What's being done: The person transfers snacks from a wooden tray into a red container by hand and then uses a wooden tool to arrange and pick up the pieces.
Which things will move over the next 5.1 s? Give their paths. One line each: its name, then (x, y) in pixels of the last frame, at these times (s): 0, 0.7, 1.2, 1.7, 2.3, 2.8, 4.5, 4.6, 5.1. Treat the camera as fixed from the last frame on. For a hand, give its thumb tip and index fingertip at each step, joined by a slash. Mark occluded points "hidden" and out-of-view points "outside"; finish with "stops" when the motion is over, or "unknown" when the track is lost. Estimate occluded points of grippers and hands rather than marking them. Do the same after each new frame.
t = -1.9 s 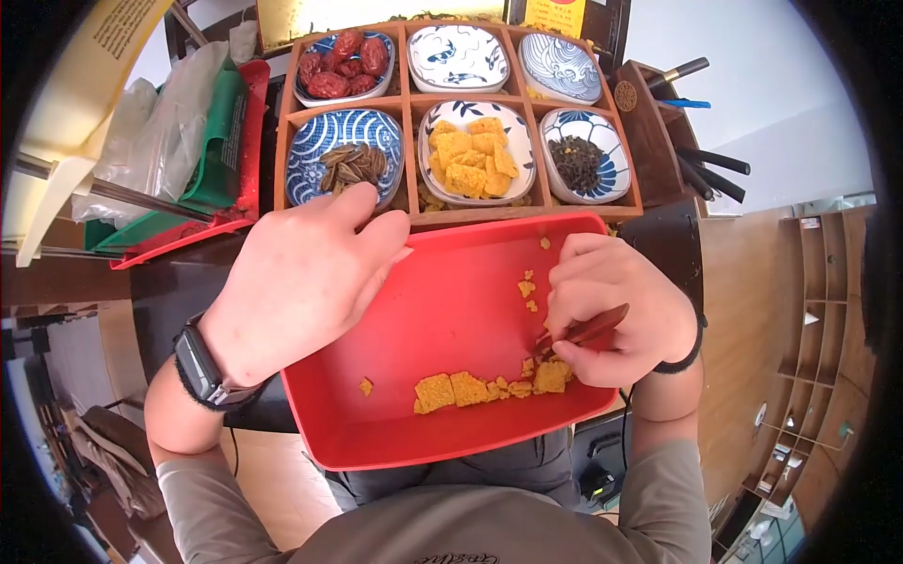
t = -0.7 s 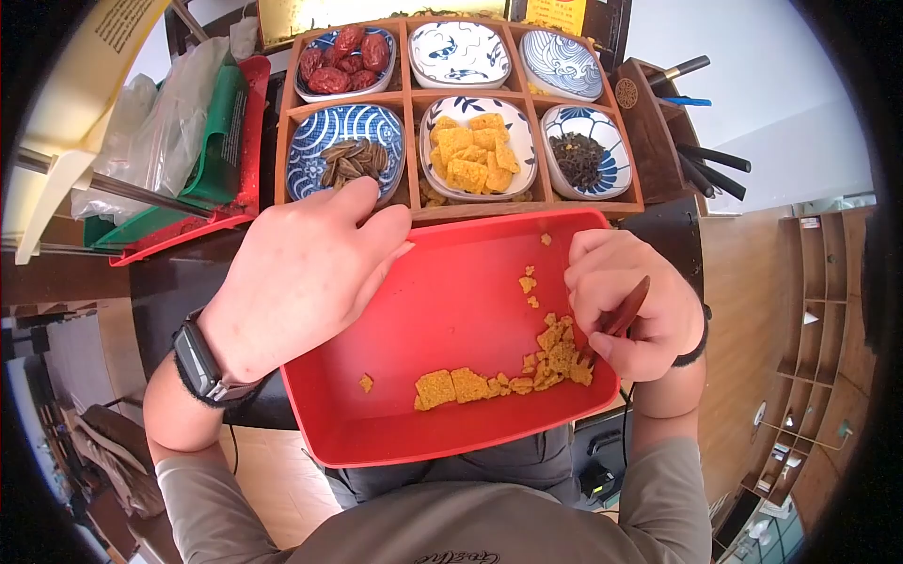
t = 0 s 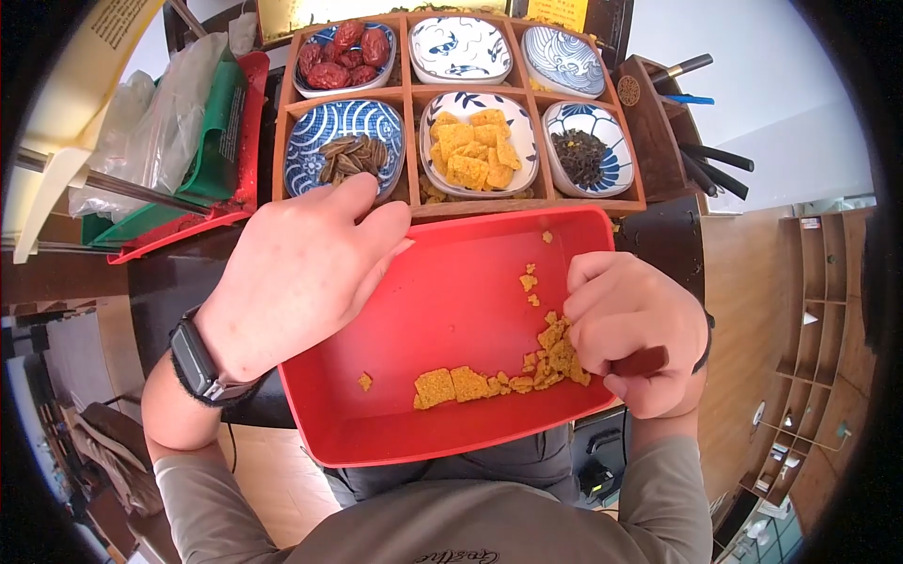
wooden tongs: (631, 364) (592, 354) (618, 317) (628, 196) (619, 162) (642, 198) (567, 324) (564, 328) (553, 337)
yellow cracker piece: (578, 372) (564, 374) (553, 376) (521, 197) (507, 174) stops
right hand: (603, 379)/(613, 367) (565, 373)/(584, 360) (570, 349)/(599, 335) (649, 170)/(652, 184) (629, 146)/(623, 148) (649, 190)/(650, 175) (544, 356)/(563, 332) (545, 354)/(562, 336) (547, 371)/(556, 332)

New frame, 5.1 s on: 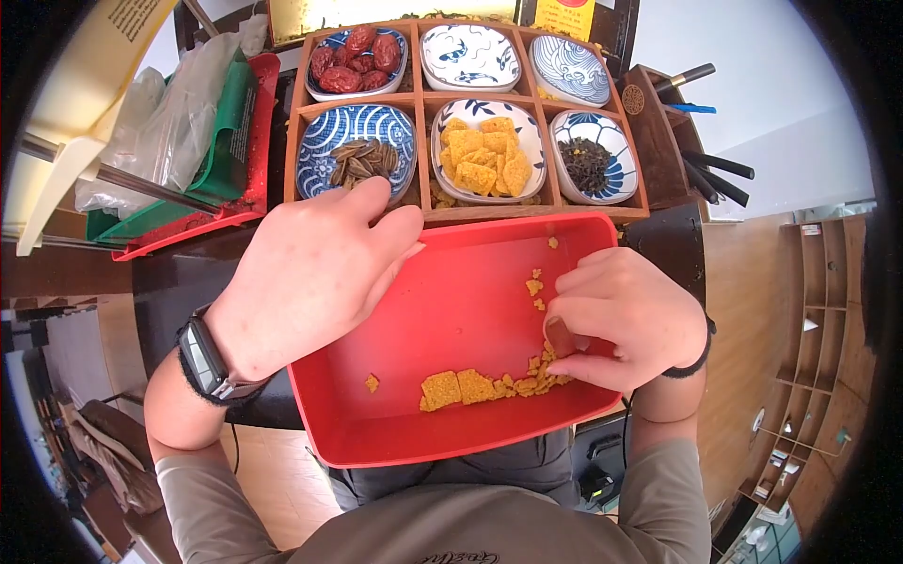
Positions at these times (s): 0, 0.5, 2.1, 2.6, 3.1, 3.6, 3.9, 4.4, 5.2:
wooden tongs: (560, 340) (581, 321) (617, 173) (642, 219) (615, 315) (567, 357) (526, 375) (536, 395) (564, 375)
square yellow cracker: (442, 389) (442, 389) (442, 389) (442, 389) (442, 389) (442, 389) (442, 389) (454, 408) (459, 409)
angular yellow cracker: (476, 386) (476, 386) (476, 386) (476, 386) (476, 386) (476, 386) (476, 386) (494, 376) (501, 376)
right hand: (554, 373)/(564, 335) (560, 360)/(589, 332) (623, 164)/(627, 170) (647, 208)/(653, 189) (581, 344)/(600, 318) (551, 371)/(538, 355) (542, 399)/(501, 368) (554, 416)/(516, 394) (579, 386)/(553, 369)

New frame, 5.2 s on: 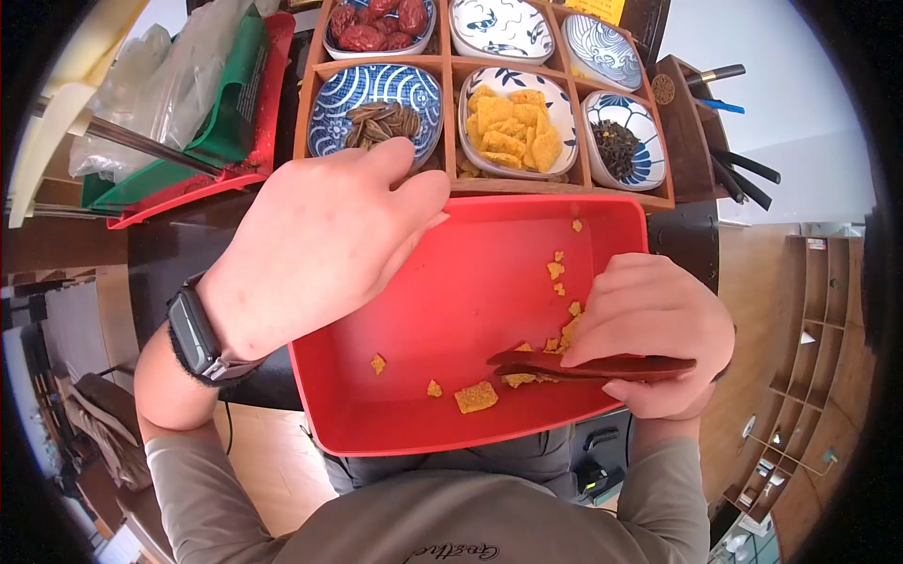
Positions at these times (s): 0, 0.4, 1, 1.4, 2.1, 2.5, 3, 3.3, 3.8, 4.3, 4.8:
wooden tongs: (590, 367) (588, 385) (563, 393) (546, 391) (539, 395) (547, 391) (634, 214) (631, 157) (648, 140) (647, 188) (624, 305)
square yellow cracker: (476, 398) (476, 398) (473, 393) (471, 387) (466, 385) (470, 382) (536, 195) (542, 121) (524, 139) stops
right hand: (602, 379)/(580, 360) (596, 398)/(574, 378) (576, 414)/(553, 386) (562, 414)/(539, 382) (552, 421)/(522, 383) (562, 410)/(534, 381) (691, 204)/(645, 191) (669, 159)/(635, 138) (703, 149)/(657, 124) (704, 207)/(669, 169) (600, 322)/(599, 308)

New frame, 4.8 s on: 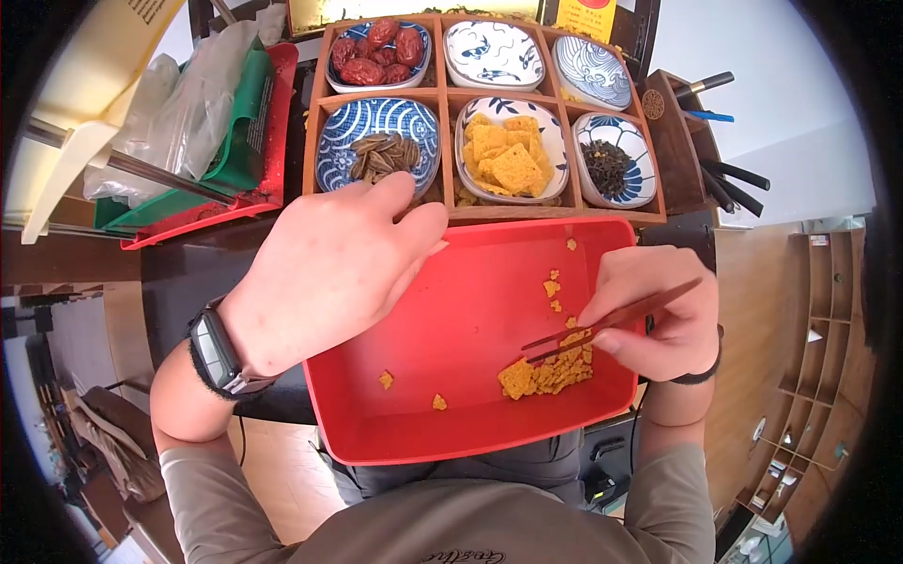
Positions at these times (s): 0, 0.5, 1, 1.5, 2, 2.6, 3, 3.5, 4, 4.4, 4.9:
wooden tongs: (611, 320) (577, 373) (589, 366) (622, 353) (596, 375) (581, 376) (588, 374) (607, 355) (658, 233) (646, 187) (654, 175)
angular yellow cracker: (518, 379) (528, 386) (540, 383) (538, 379) (533, 384) (527, 382) (525, 386) (522, 381) (553, 242) (544, 181) (528, 184)
right hand: (589, 337)/(587, 324) (568, 383)/(554, 372) (573, 383)/(570, 368) (594, 373)/(597, 362) (576, 386)/(576, 376) (560, 396)/(565, 370) (565, 399)/(572, 370) (575, 390)/(588, 360) (686, 219)/(674, 210) (654, 174)/(648, 177) (658, 168)/(654, 161)

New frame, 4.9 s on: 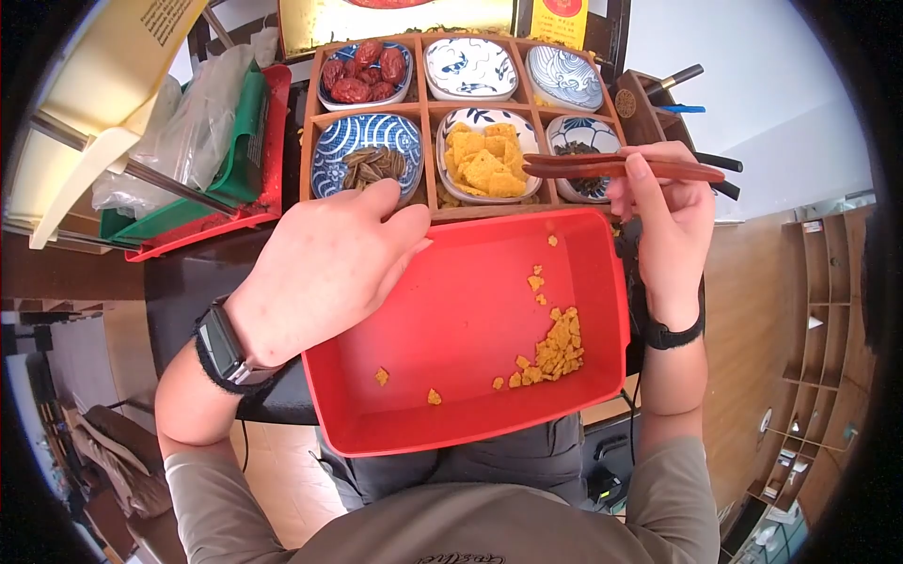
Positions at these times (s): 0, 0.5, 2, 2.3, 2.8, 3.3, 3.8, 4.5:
wooden tongs: (621, 166) (608, 181) (609, 303) (592, 312) (591, 304) (591, 326) (580, 348) (591, 314)
broken yellow cracker fragment: hidden hidden (553, 329) (553, 329) (517, 325) (516, 323) (510, 313) (495, 305)
right hand: (623, 159)/(620, 153) (600, 178)/(601, 164) (590, 313)/(597, 310) (579, 323)/(585, 315) (565, 316)/(569, 306) (560, 331)/(569, 325) (549, 347)/(557, 340) (566, 319)/(564, 308)

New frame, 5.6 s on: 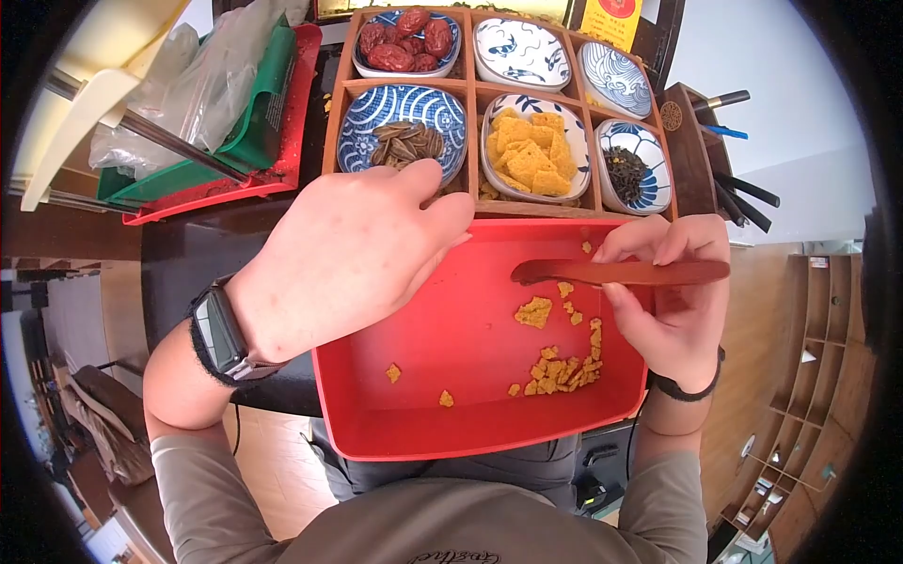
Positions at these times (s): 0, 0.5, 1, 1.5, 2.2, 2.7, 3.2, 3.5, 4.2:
wooden tongs: (619, 272) (628, 280) (620, 291) (614, 298) (610, 316) (615, 331) (591, 359) (589, 360) (601, 355)
right hand: (605, 286)/(659, 248) (607, 289)/(665, 243) (597, 306)/(644, 266) (588, 315)/(628, 285) (580, 336)/(624, 304) (573, 344)/(615, 339) (559, 376)/(588, 361) (558, 371)/(576, 352) (568, 366)/(586, 351)

